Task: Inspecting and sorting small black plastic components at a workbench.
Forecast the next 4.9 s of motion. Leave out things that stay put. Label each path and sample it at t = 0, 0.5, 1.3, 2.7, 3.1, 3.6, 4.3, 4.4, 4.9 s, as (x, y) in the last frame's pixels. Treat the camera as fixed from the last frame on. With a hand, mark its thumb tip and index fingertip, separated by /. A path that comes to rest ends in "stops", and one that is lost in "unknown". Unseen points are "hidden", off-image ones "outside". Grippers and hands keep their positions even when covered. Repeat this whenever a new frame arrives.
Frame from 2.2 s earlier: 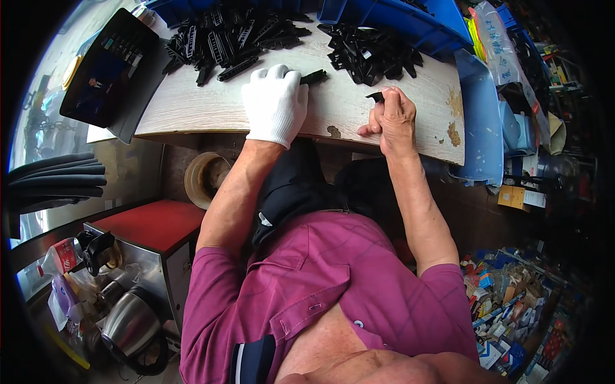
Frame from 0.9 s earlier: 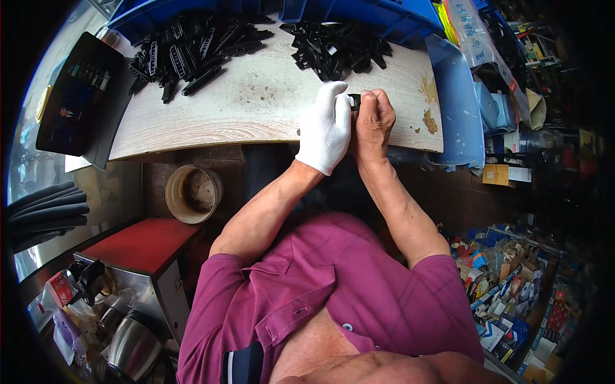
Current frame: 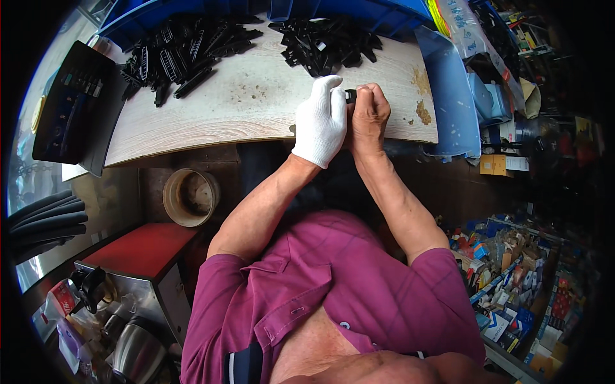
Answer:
long black plastic piece: (386, 80) (420, 67) hidden hidden hidden hidden hidden hidden hidden
small black plastic clip: (351, 95) (425, 74) hidden hidden hidden hidden hidden hidden hidden
long black plastic piece: (194, 82) (194, 82) (194, 82) (203, 97) (210, 94) (326, 100) (325, 100) (323, 99) (342, 99)
small black plastic clip: hidden hidden (375, 59) (334, 81) (338, 82) (334, 88) (337, 89) (336, 89) (343, 91)
left hand: (339, 91)/(337, 77) (340, 102)/(335, 86) (326, 73)/(324, 62) (220, 98)/(207, 93) (209, 101)/(202, 97) (314, 94)/(314, 91) (307, 91)/(311, 85) (304, 88)/(308, 82) (335, 85)/(335, 76)
right hand: (359, 87)/(356, 99) (424, 65)/(422, 68) (375, 66)/(373, 69) (344, 71)/(338, 92) (347, 73)/(342, 93) (342, 81)/(342, 98) (346, 80)/(340, 95) (344, 81)/(339, 95) (348, 85)/(346, 98)

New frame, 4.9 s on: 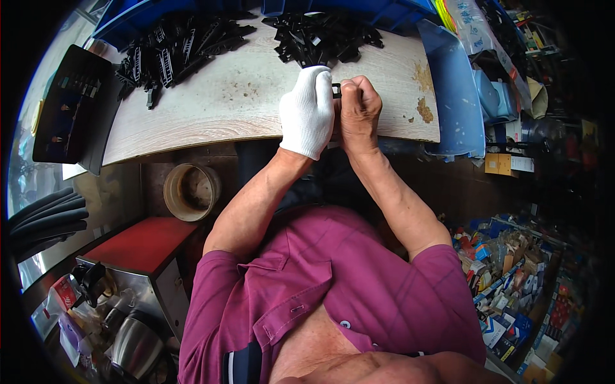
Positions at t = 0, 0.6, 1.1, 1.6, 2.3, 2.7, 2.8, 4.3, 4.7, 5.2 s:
long black plastic piece: (153, 98) (153, 98) (153, 98) (153, 98) (155, 93) (157, 90) (157, 93) (372, 62) hidden hidden
small black plastic clip: hidden hidden (376, 39) (343, 78) (331, 78) (333, 78) (334, 76) (388, 68) hidden hidden
small black plastic clip: hidden hidden hidden hidden hidden hidden hidden (348, 55) (339, 61) (328, 67)
left hand: (328, 82)/(328, 72) (312, 90)/(309, 78) (319, 90)/(315, 77) (328, 74)/(330, 67) (171, 83)/(152, 82) (159, 94)/(151, 94) (158, 98)/(149, 97) (293, 92)/(290, 79) (301, 96)/(293, 84) (311, 89)/(302, 77)
right hand: (343, 81)/(341, 95) (406, 52)/(410, 54) (377, 45)/(379, 47) (337, 73)/(334, 80) (328, 68)/(325, 86) (332, 67)/(328, 85) (334, 67)/(327, 85) (393, 59)/(385, 77) (347, 50)/(351, 54) (329, 55)/(336, 61)

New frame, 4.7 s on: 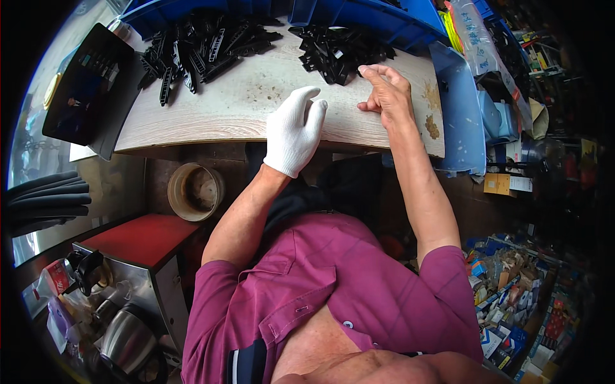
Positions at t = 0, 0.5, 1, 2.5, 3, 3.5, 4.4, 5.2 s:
small black plastic clip: (359, 75) (348, 80) (344, 85) (337, 91) (336, 91) (343, 93) (341, 95) (347, 98)
long black plastic piece: (221, 67) (221, 67) (221, 67) (237, 80) (248, 87) (336, 103) (337, 105) (347, 105)
left hand: (323, 105)/(316, 93) (333, 98)/(326, 86) (338, 92)/(338, 86) (244, 80)/(228, 72) (249, 92)/(240, 86) (328, 97)/(327, 94) (330, 92)/(330, 88) (343, 91)/(342, 82)
right hand: (367, 66)/(370, 70) (350, 69)/(356, 75) (349, 74)/(350, 85) (346, 79)/(344, 98) (345, 80)/(342, 97) (353, 83)/(348, 100) (348, 87)/(343, 99) (353, 89)/(349, 103)

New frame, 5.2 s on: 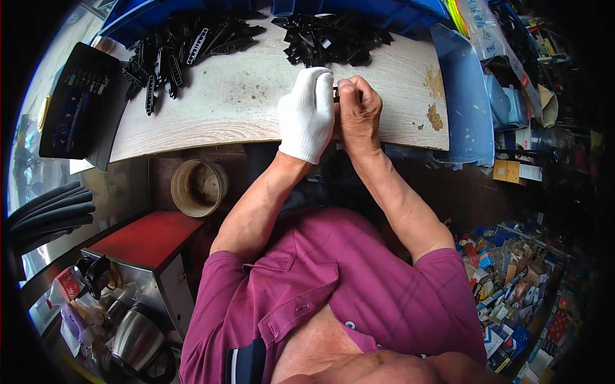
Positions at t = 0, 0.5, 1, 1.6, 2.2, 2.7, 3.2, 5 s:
small black plastic clip: (336, 91) (356, 85) hidden hidden hidden hidden hidden hidden
long black plastic piece: (336, 99) (342, 87) hidden hidden hidden hidden hidden hidden
long black plastic piece: hidden hidden hidden (256, 47) (251, 50) (251, 50) (251, 50) (357, 81)
small black plastic clip: hidden hidden (358, 57) (352, 58) (365, 68) (358, 76) (356, 71) (365, 86)
left hand: (330, 84)/(330, 75) (275, 62)/(265, 48) (239, 48)/(231, 41) (249, 52)/(239, 48) (330, 80)/(332, 56) (344, 73)/(346, 57) (353, 69)/(355, 76) (357, 87)/(355, 71)
right hand: (342, 81)/(340, 97) (366, 75)/(363, 94) (417, 64)/(416, 72) (347, 53)/(360, 64) (366, 61)/(368, 69) (358, 68)/(360, 75) (346, 74)/(349, 75) (369, 77)/(366, 92)

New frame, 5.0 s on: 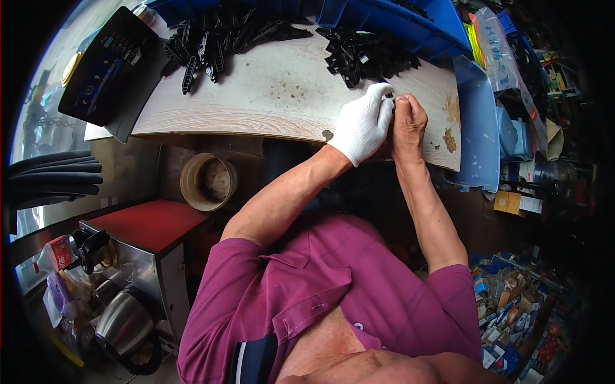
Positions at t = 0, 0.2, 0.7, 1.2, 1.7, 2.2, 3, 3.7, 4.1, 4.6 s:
long black plastic piece: hidden hidden hidden (304, 68) (296, 75) (305, 68) (368, 105) (411, 91) hidden hidden
small black plastic clip: hidden hidden (386, 88) (383, 82) (379, 92) (374, 99) (380, 101) (423, 97) hidden hidden
small black plastic clip: hidden hidden hidden hidden hidden hidden hidden hidden (345, 70) (372, 91)
left hand: (388, 102)/(387, 88) (384, 95)/(381, 84) (310, 47)/(291, 46) (305, 74)/(306, 56) (374, 105)/(371, 92) (312, 80)/(303, 70) (360, 100)/(362, 98) (345, 72)/(339, 73) (342, 70)/(345, 61) (375, 98)/(378, 81)
right hand: (398, 95)/(394, 109) (401, 95)/(395, 109) (467, 99)/(460, 108) (380, 84)/(392, 93) (378, 94)/(378, 105) (379, 88)/(377, 105) (390, 95)/(380, 105) (432, 93)/(423, 106) (446, 92)/(434, 97) (382, 85)/(376, 101)

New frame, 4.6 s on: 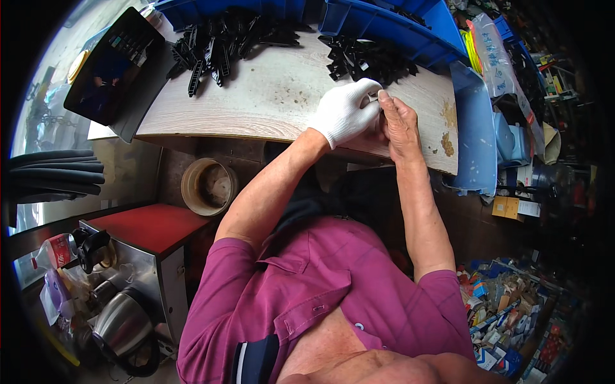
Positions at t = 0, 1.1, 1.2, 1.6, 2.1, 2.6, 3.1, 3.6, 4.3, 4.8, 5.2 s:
small black plastic clip: (373, 98) (383, 104) (382, 104) (382, 104) (382, 110) (383, 115) (385, 114) (385, 114) (452, 108) hidden hidden
long black plastic piece: hidden (292, 61) (291, 65) (296, 75) (374, 116) (377, 121) (383, 122) (382, 120) (443, 100) hidden hidden
small black plastic clip: hidden hidden hidden hidden hidden hidden hidden hidden hidden (342, 79) (371, 98)
left hand: (376, 104)/(378, 88) (289, 72)/(286, 67) (288, 69)/(284, 65) (291, 80)/(281, 75) (366, 109)/(365, 109) (373, 103)/(373, 99) (381, 106)/(379, 100) (374, 104)/(374, 98) (343, 75)/(341, 67) (345, 80)/(345, 78) (366, 92)/(369, 88)
right hand: (383, 92)/(376, 107) (393, 96)/(387, 116) (393, 97)/(386, 114) (392, 97)/(384, 111) (393, 102)/(382, 114) (392, 108)/(387, 123) (395, 107)/(392, 122) (394, 110)/(391, 121) (461, 105)/(449, 113) (392, 94)/(392, 94) (374, 93)/(372, 95)

